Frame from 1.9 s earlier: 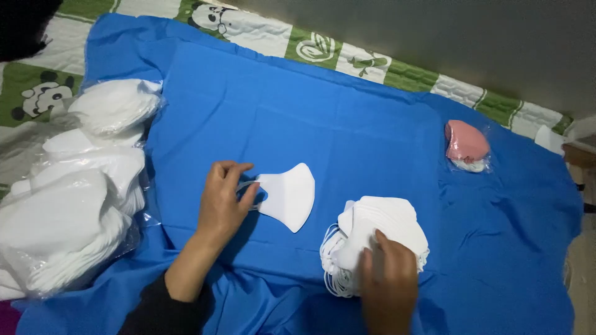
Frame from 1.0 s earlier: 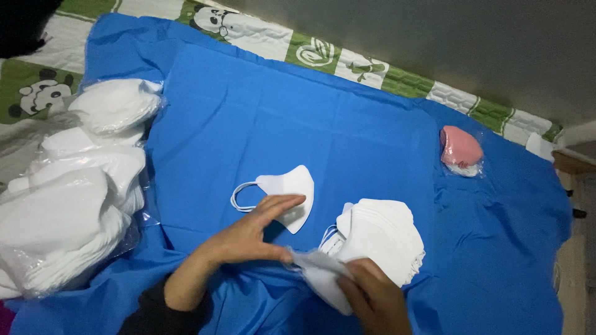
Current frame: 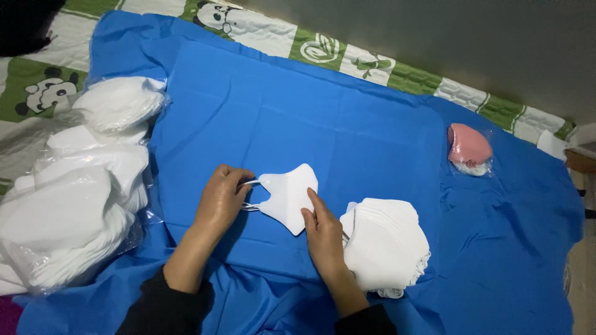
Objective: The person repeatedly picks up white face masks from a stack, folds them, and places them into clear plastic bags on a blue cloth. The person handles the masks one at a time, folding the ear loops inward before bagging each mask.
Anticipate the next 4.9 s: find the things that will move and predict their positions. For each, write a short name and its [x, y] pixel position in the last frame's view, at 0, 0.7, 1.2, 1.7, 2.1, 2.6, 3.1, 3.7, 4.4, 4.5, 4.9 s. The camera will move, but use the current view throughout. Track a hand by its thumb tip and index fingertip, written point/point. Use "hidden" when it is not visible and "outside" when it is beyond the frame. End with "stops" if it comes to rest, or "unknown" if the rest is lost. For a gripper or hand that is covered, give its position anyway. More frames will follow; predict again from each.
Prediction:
white face mask: [375, 254] [375, 254] [375, 254] [375, 254] [375, 254] [375, 254] [367, 253] [365, 252] [296, 206] [297, 206] [294, 201]
left hand: [247, 190]/[252, 177] [247, 191]/[253, 182] [275, 187]/[276, 172] [279, 179]/[283, 177] [282, 174]/[282, 176] [274, 210]/[275, 195] [278, 211]/[282, 200] [283, 218]/[288, 206] [258, 196]/[262, 182] [257, 194]/[259, 181] [251, 194]/[254, 181]
right hand: [304, 211]/[310, 190] [303, 209]/[310, 190] [281, 237]/[316, 194] [290, 231]/[313, 197] [291, 227]/[312, 195] [377, 268]/[403, 248] [377, 263]/[403, 246] [378, 264]/[393, 256] [312, 224]/[314, 200] [311, 224]/[316, 199] [306, 216]/[312, 194]

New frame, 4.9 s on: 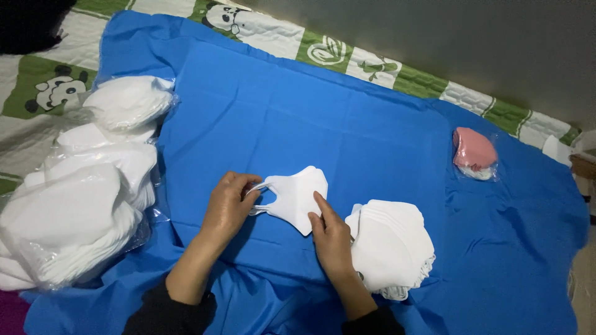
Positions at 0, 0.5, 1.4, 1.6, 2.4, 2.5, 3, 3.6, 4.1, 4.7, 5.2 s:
white face mask: [382, 253] [382, 253] [382, 253] [377, 252] [349, 273] [315, 266] [299, 206] [296, 201] [297, 199] stops
left hand: [256, 194]/[259, 180] [252, 196]/[257, 182] [273, 198]/[273, 180] [272, 198]/[272, 181] [291, 219]/[296, 198] [273, 220]/[298, 193] [257, 190]/[259, 181] [255, 194]/[257, 181] [262, 199]/[257, 172] [271, 195]/[269, 175] [275, 199]/[274, 181]
right hand: [310, 216]/[317, 195] [310, 217]/[318, 196] [389, 263]/[405, 246] [389, 262]/[405, 247] [369, 278]/[369, 272] [345, 268]/[345, 257] [320, 216]/[327, 190] [316, 209]/[317, 191] [313, 218]/[318, 195] [380, 259]/[400, 239] [379, 259]/[397, 244]

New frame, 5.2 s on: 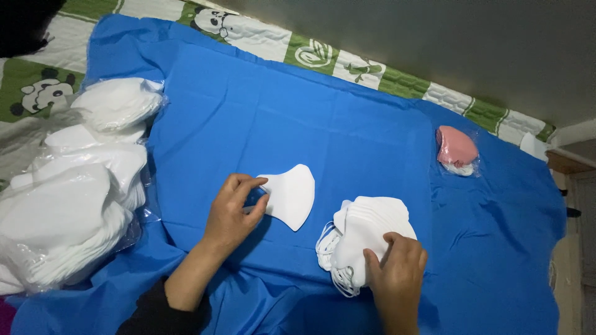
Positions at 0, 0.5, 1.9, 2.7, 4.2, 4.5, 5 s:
white face mask: [363, 246] [309, 249] [287, 200] [289, 200] hidden hidden hidden
white face mask: hidden hidden [367, 248] [367, 248] [287, 205] [286, 202] [287, 200]
left hand: [264, 198]/[263, 180] [276, 256]/[295, 211] [242, 196]/[250, 185] [256, 194]/[256, 180] [251, 195]/[253, 183] [248, 197]/[253, 185] [245, 200]/[252, 185]
right hand: [367, 254]/[385, 239] [326, 254]/[327, 247] [300, 217]/[306, 196] [372, 255]/[387, 236] [307, 217]/[311, 194] [307, 211]/[308, 191] [308, 210]/[308, 191]

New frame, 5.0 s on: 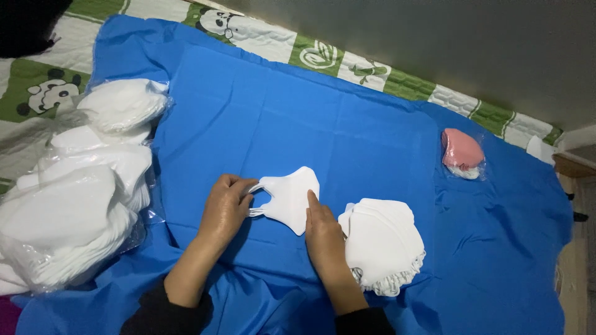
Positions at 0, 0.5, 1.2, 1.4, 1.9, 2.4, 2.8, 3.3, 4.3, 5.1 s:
white face mask: [376, 247] [376, 247] [362, 253] [353, 265] [302, 211] [292, 204] [292, 203] [292, 203] [296, 200] hidden
white face mask: hidden hidden hidden hidden hidden [380, 244] [380, 244] [380, 244] [369, 239] [299, 208]
left hand: [249, 199]/[256, 185] [255, 199]/[253, 177] [269, 202]/[273, 187] [295, 245]/[302, 213] [250, 193]/[253, 182] [252, 197]/[256, 185] [252, 202]/[255, 186] [253, 204]/[254, 187] [292, 226]/[297, 210] [254, 192]/[256, 179]
right hand: [312, 210]/[312, 191] [309, 222]/[316, 195] [372, 258]/[389, 238] [375, 268]/[378, 264] [325, 221]/[333, 196] [316, 208]/[312, 190] [317, 208]/[310, 193] [316, 211]/[311, 192] [374, 251]/[393, 233] [321, 218]/[322, 202]

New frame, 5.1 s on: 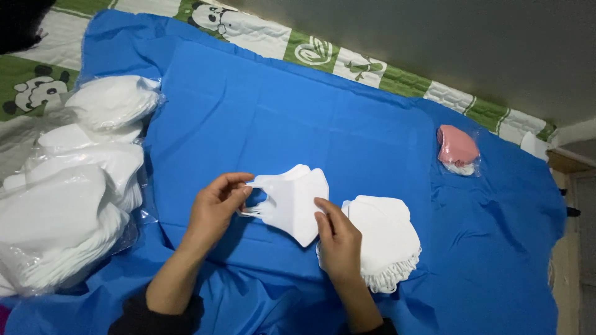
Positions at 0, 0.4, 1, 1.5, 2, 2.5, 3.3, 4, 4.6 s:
white face mask: hidden [373, 238] [373, 238] [373, 238] [373, 238] [354, 255] [289, 202] stops
left hand: [249, 191]/[252, 178] [249, 195]/[250, 180] [244, 198]/[251, 185] [256, 200]/[250, 176] [279, 225]/[286, 215] [311, 260]/[318, 228] [250, 196]/[253, 183] [248, 199]/[252, 185] [261, 195]/[250, 166]
right hand: [318, 216]/[318, 200] [311, 208]/[308, 191] [308, 209]/[305, 191] [307, 226]/[306, 194] [384, 245]/[399, 225] [373, 249]/[378, 247] [315, 210]/[315, 189] [309, 208]/[311, 190] [312, 235]/[321, 207]

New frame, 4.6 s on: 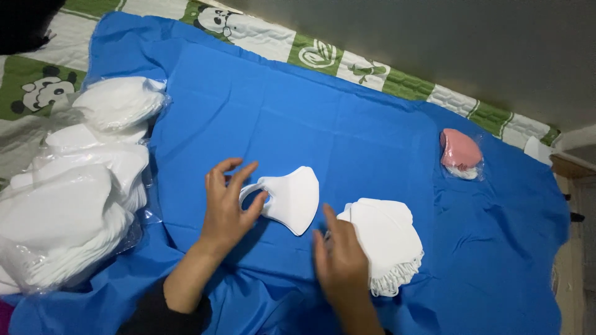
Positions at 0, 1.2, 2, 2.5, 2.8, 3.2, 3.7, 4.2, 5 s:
white face mask: [381, 237] [329, 267] [294, 202] [293, 203] [292, 203] [291, 203] [294, 202] [294, 202] hidden
white face mask: hidden hidden [380, 240] [380, 240] [380, 240] [380, 240] [380, 240] [369, 242] [304, 211]
left hand: [265, 195]/[256, 165] [320, 283]/[318, 213] [255, 198]/[260, 184] [252, 200]/[258, 186] [250, 201]/[260, 187] [250, 200]/[259, 188] [266, 204]/[260, 174] [283, 219]/[286, 198] [257, 200]/[261, 183]
right hand: [316, 235]/[326, 208] [351, 274]/[350, 272] [316, 212]/[316, 192] [314, 213]/[314, 193] [313, 214]/[313, 195] [311, 214]/[311, 194] [336, 242]/[343, 220] [376, 253]/[396, 228] [324, 223]/[336, 193]

